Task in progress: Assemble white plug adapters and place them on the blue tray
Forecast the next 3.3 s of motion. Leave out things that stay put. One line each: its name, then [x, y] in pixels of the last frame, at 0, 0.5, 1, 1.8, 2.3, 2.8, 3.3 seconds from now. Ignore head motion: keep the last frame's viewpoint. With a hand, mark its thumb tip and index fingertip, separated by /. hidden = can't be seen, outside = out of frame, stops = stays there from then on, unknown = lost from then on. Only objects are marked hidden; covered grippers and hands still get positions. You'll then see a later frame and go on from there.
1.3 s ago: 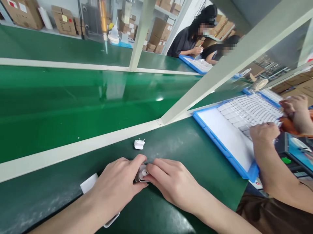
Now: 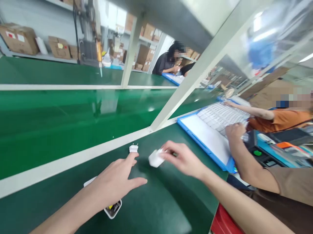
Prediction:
white two-pin plug cap: [134, 149] [134, 149] [134, 149] [132, 150] [129, 148] [125, 146] [125, 149]
white adapter housing with circuit board: hidden hidden hidden [114, 157] [125, 153] [128, 151] [125, 152]
left hand: [143, 178]/[138, 157] [132, 157]/[129, 155] outside [114, 165]/[117, 159] [127, 160]/[121, 155] [131, 155]/[126, 147] [128, 156]/[120, 154]

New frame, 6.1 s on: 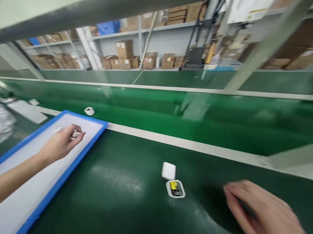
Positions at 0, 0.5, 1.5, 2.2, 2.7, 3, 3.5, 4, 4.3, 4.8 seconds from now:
white adapter housing with circuit board: [176, 189] [176, 189] [188, 196] [204, 185] [204, 187] [208, 185] [202, 182] [200, 181] [199, 180] [198, 178]
white two-pin plug cap: [75, 135] [160, 147] [191, 182] [212, 182] [216, 182] [226, 177] [218, 181] [212, 181] [208, 177] [204, 178]
left hand: [88, 134]/[83, 134] [171, 150]/[165, 151] [186, 200]/[188, 194] [204, 191]/[202, 185] [206, 195]/[202, 179] [202, 185]/[205, 181] [203, 189]/[199, 179] [204, 188]/[198, 180] [203, 188]/[196, 178] [203, 187]/[195, 178]
right hand: [225, 190]/[221, 190] [226, 183]/[221, 179] [198, 189]/[189, 171] [211, 185]/[207, 178] [217, 180]/[220, 186] [227, 175]/[227, 181] [219, 181]/[220, 184] [216, 182]/[212, 179] [216, 178]/[211, 179] [214, 179]/[207, 179]

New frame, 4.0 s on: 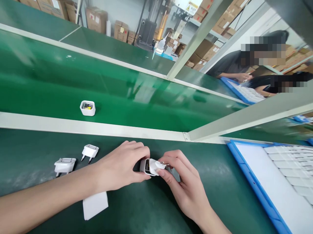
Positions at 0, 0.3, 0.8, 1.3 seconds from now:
right hand: [160, 167]/[157, 165] [160, 164]/[157, 166] [158, 166]/[153, 167] [154, 168]/[152, 168]

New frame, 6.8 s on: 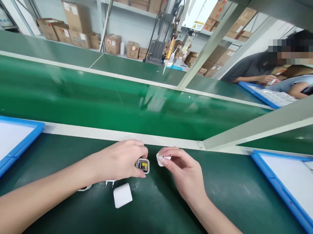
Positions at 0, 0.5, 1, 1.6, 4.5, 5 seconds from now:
white adapter housing with circuit board: [123, 196] [123, 196] [123, 196] [123, 196] [127, 198] [136, 164]
white two-pin plug cap: [163, 159] [147, 163] [147, 164] [146, 163] hidden hidden
left hand: [145, 176]/[143, 166] [142, 169]/[139, 166] [142, 169]/[139, 166] [140, 169]/[137, 167] [112, 172]/[119, 163] [105, 180]/[117, 160]
right hand: [161, 158]/[163, 157] [146, 163]/[144, 163] [146, 163]/[144, 164] [144, 164]/[143, 163] [117, 216]/[124, 181] [137, 169]/[137, 161]

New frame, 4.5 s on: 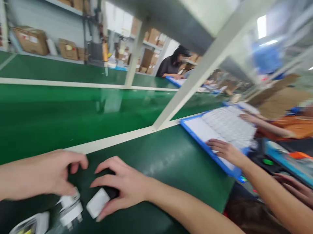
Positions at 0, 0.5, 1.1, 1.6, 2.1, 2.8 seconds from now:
white adapter housing with circuit board: [98, 203] [101, 167] [104, 166] [97, 180] [97, 180] [101, 175]
white two-pin plug cap: [68, 198] [68, 198] [79, 173] [95, 172] [114, 153] [106, 172]
left hand: [74, 190]/[81, 177] [65, 204]/[77, 175] [81, 170]/[76, 170] [94, 176]/[91, 175] [92, 193]/[106, 167] [109, 184]/[99, 172]
right hand: [93, 227]/[92, 190] [102, 171]/[101, 164] [108, 171]/[105, 161] [107, 176]/[104, 160] [114, 156]/[115, 148] [109, 174]/[99, 170]

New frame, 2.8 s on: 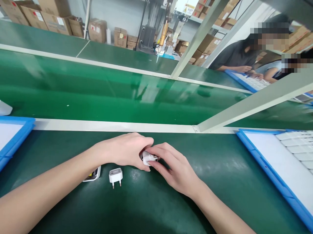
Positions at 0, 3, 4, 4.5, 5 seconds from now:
white two-pin plug cap: [115, 175] [115, 175] [165, 139] [161, 140] [155, 143]
white adapter housing with circuit board: [4, 109] [103, 147] [149, 132] [151, 137] [146, 137]
left hand: [150, 169]/[142, 155] [121, 134]/[127, 132] [156, 156]/[150, 140] [155, 156]/[145, 146] [155, 155]/[145, 145]
right hand: [152, 160]/[146, 153] [180, 176]/[172, 164] [165, 140]/[162, 139] [161, 140]/[161, 141] [156, 145]/[153, 144]

